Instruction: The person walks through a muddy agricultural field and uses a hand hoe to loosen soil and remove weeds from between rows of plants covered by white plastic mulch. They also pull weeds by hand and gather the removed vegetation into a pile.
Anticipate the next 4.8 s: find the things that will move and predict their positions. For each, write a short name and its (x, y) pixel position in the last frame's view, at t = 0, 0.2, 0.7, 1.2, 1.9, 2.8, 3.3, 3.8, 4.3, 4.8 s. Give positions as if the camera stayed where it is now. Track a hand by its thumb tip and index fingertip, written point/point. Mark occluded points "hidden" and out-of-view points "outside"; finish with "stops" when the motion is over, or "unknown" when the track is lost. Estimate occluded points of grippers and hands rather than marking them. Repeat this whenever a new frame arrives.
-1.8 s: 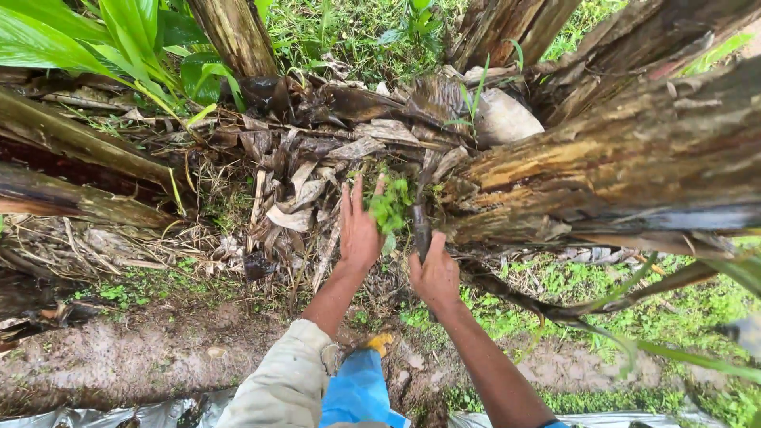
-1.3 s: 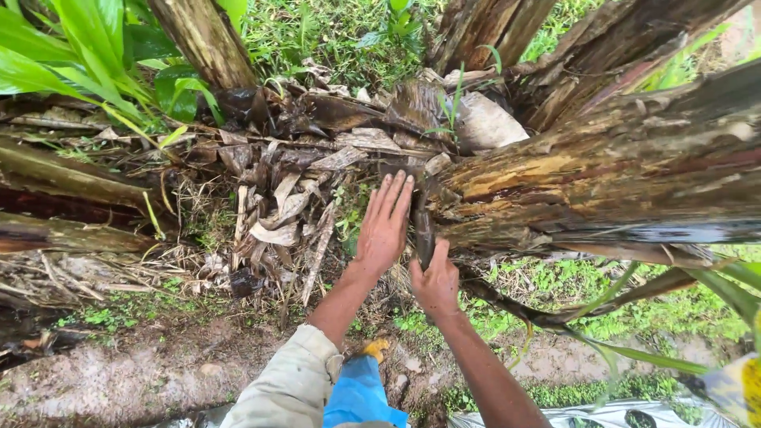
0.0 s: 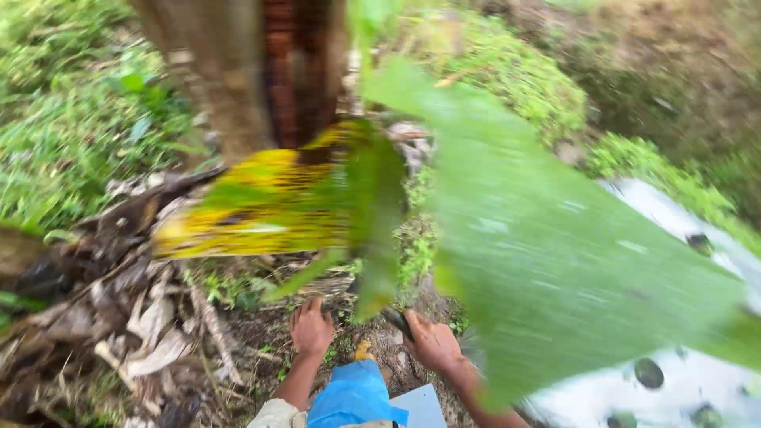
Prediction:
short-handled hand hoe: (396, 319) (456, 341) outside outside outside outside outside outside outside outside
left hand: (325, 315)/(321, 297) (359, 324)/(354, 318) (427, 357)/(425, 357) outside outside outside outside outside outside outside
right hand: (407, 328)/(409, 310) (465, 361)/(468, 342) outside outside outside outside outside outside outside outside

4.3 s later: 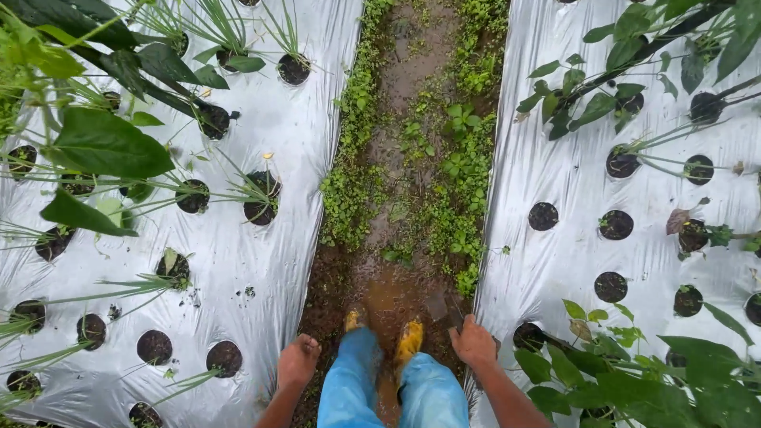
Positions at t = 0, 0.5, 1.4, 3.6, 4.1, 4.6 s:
short-handled hand hoe: (454, 315) (417, 266) (409, 253) stops
left hand: (317, 345)/(314, 347) (349, 292)/(347, 295) (391, 250)/(389, 250) unknown
right hand: (451, 328)/(468, 321) (419, 279)/(429, 278) (403, 271)/(411, 269) (421, 256)/(421, 250) (413, 259)/(412, 255) (447, 258)/(447, 258)

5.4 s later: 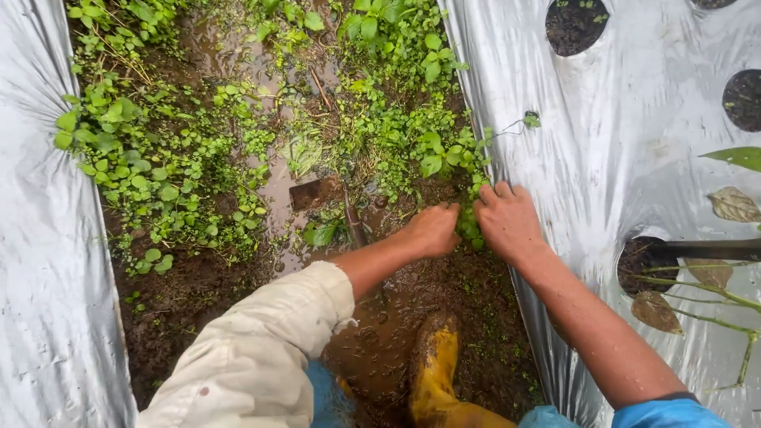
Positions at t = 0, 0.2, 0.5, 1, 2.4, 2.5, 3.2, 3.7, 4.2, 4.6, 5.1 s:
bunch of leafy green weeds: (472, 220) (473, 210) (470, 212) (465, 203) (454, 225) (454, 226) (464, 175) (442, 165) (431, 153) (428, 166) (432, 157)
left hand: (452, 236)/(455, 211) (447, 244)/(446, 212) (451, 249)/(451, 220) (456, 245)/(453, 220) (447, 248)/(449, 226) (449, 247)/(450, 225) (444, 216)/(446, 189) (432, 208)/(431, 180) (426, 209)/(425, 181) (422, 210)/(421, 184) (417, 212)/(417, 187)
right hand: (487, 212)/(487, 216) (488, 202)/(487, 206) (490, 230)/(486, 232) (488, 211)/(484, 208) (469, 221)/(470, 218) (467, 220)/(469, 220) (487, 177)/(485, 171) (469, 172)/(467, 171) (461, 155)/(459, 139) (462, 189)/(455, 186) (458, 188)/(454, 170)

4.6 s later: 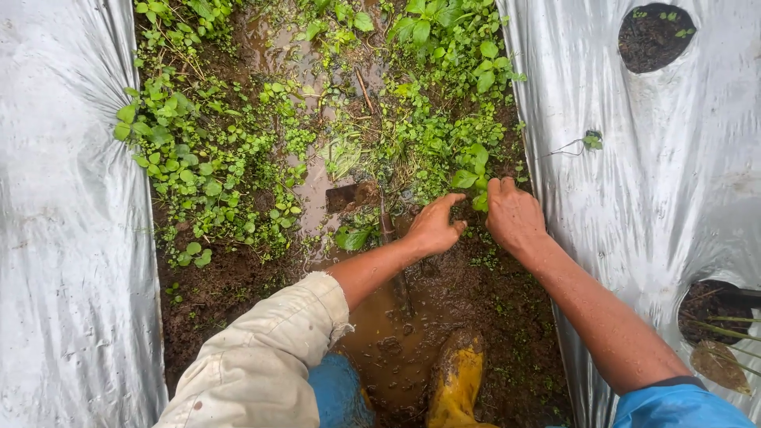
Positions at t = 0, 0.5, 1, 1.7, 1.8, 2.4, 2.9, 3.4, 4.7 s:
bunch of leafy green weeds: (477, 184) (482, 175) (464, 181) (473, 171) (471, 171) (466, 150) (451, 201) (449, 186) (448, 265)
left hand: (461, 226)/(463, 198) (456, 228)/(458, 201) (452, 221)/(451, 196) (452, 220)/(454, 196) (452, 220)/(453, 196) (450, 213)/(449, 191) (444, 215)/(443, 193) (438, 217)/(436, 196) (425, 282)/(433, 268)
right hand: (505, 207)/(497, 203) (501, 206)/(498, 186) (478, 187)/(478, 183) (499, 171)/(498, 145) (496, 163)/(499, 146) (490, 138)/(488, 121) (470, 198)/(466, 198) (470, 183)/(466, 180) (475, 270)/(470, 261)

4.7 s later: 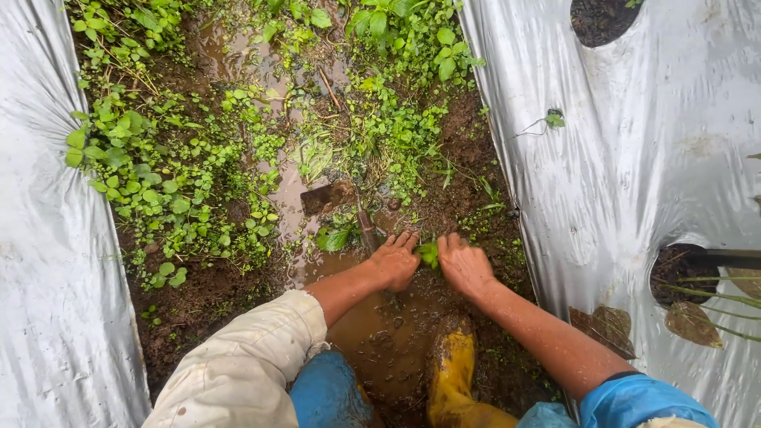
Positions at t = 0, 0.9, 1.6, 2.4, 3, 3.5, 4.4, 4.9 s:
short-handled hand hoe: (364, 224) (364, 224) (364, 224) (364, 224) (364, 224) (364, 224) (375, 220) (421, 125)
bunch of leafy green weeds: (429, 253) (421, 254) (412, 250) (371, 228) (299, 204) (332, 225) (345, 229) (366, 235)
left hand: (408, 273)/(416, 258) (390, 264)/(395, 252) (369, 269)/(380, 249) (333, 256)/(341, 235) (296, 246)/(290, 214) (283, 244)/(283, 258) (330, 257)/(331, 232) (349, 226)/(358, 214)
right hand: (456, 255)/(450, 248) (440, 253)/(435, 248) (428, 249)/(423, 241) (375, 239)/(379, 235) (272, 210)/(278, 211) (337, 226)/(346, 219) (360, 245)/(372, 251) (411, 145)/(417, 154)

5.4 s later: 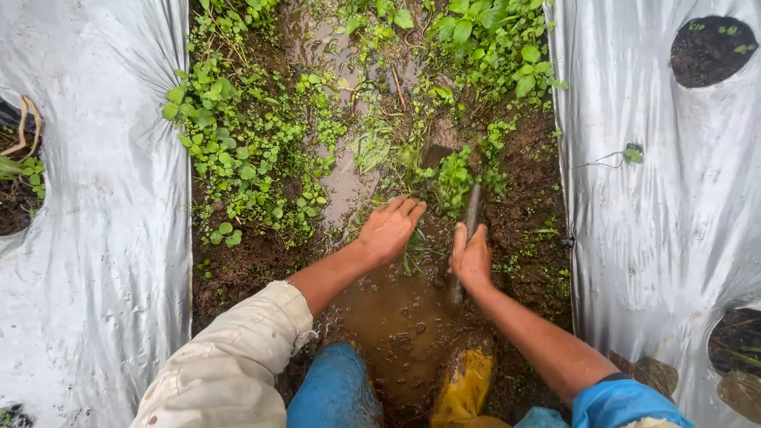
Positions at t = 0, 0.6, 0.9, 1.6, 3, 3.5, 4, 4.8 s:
short-handled hand hoe: (472, 207) (486, 213) (446, 276) (448, 220) (442, 117) (390, 208) (387, 119) (359, 143)
bunch of leafy green weeds: (415, 238) (436, 230) (419, 253) (402, 234) (400, 247) stops
left hand: (398, 227)/(422, 211) (418, 237)/(416, 235) (397, 244)/(403, 241) (368, 233)/(375, 230) (367, 240)/(374, 234) (362, 245)/(370, 236) (359, 250)/(367, 241) (368, 263)/(365, 246)
right hand: (462, 226)/(464, 237) (473, 237)/(475, 244) (439, 286)/(441, 294) (441, 237)/(442, 245) (431, 134)/(436, 146) (393, 222)/(404, 228) (382, 132)/(392, 145) (362, 157)/(372, 165)

